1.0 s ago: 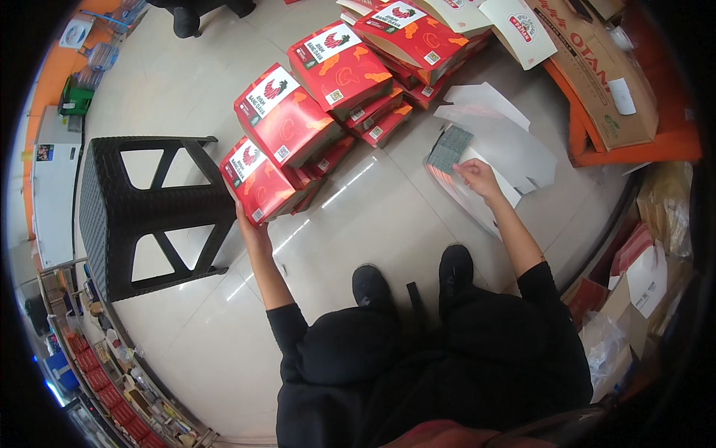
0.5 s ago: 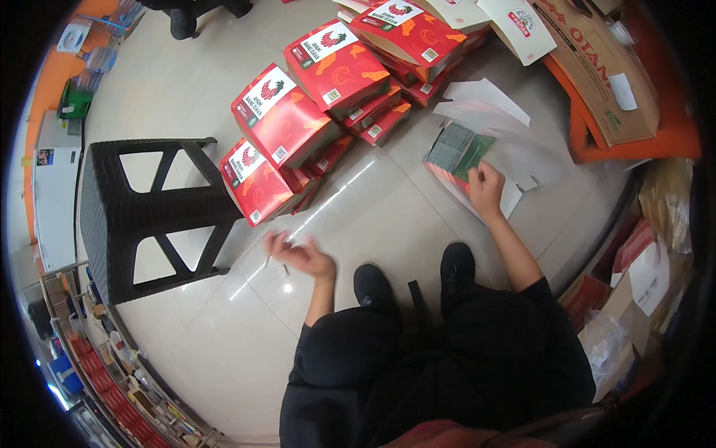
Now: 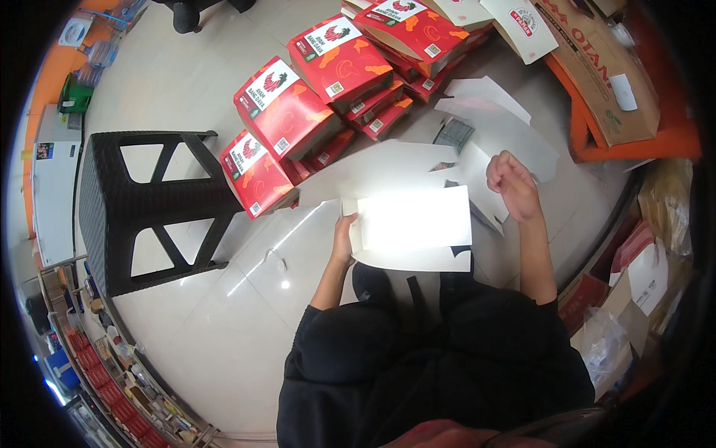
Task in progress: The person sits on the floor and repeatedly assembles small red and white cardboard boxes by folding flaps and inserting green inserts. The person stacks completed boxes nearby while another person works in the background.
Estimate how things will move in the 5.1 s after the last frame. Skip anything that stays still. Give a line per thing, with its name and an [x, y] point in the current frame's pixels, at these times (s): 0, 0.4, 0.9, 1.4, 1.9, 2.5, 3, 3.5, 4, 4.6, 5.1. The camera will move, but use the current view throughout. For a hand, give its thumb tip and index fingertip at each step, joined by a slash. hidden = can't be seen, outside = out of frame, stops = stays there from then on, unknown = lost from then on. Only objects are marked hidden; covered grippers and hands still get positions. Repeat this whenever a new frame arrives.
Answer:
red, white and green foldable cardboard box: [405, 211] [402, 217] [389, 195] [383, 245] [366, 232] [355, 230] [372, 235] [389, 220] [383, 208] [390, 215] [398, 223]
left hand: [354, 216]/[363, 210] [359, 217]/[363, 217] [371, 228]/[340, 216] [418, 254]/[408, 242] [394, 233]/[399, 230] [390, 227]/[390, 228] [400, 234]/[404, 233] [392, 235]/[402, 231] [387, 264]/[387, 235] [393, 267]/[400, 243] [413, 273]/[425, 247]
right hand: [502, 172]/[502, 173] [416, 235]/[410, 199] [414, 200]/[411, 204] [402, 237]/[405, 244] [430, 207]/[425, 204] [416, 236]/[407, 230] [425, 204]/[418, 198] [415, 228]/[413, 215] [410, 208]/[410, 210] [415, 237]/[408, 230] [422, 216]/[426, 193]

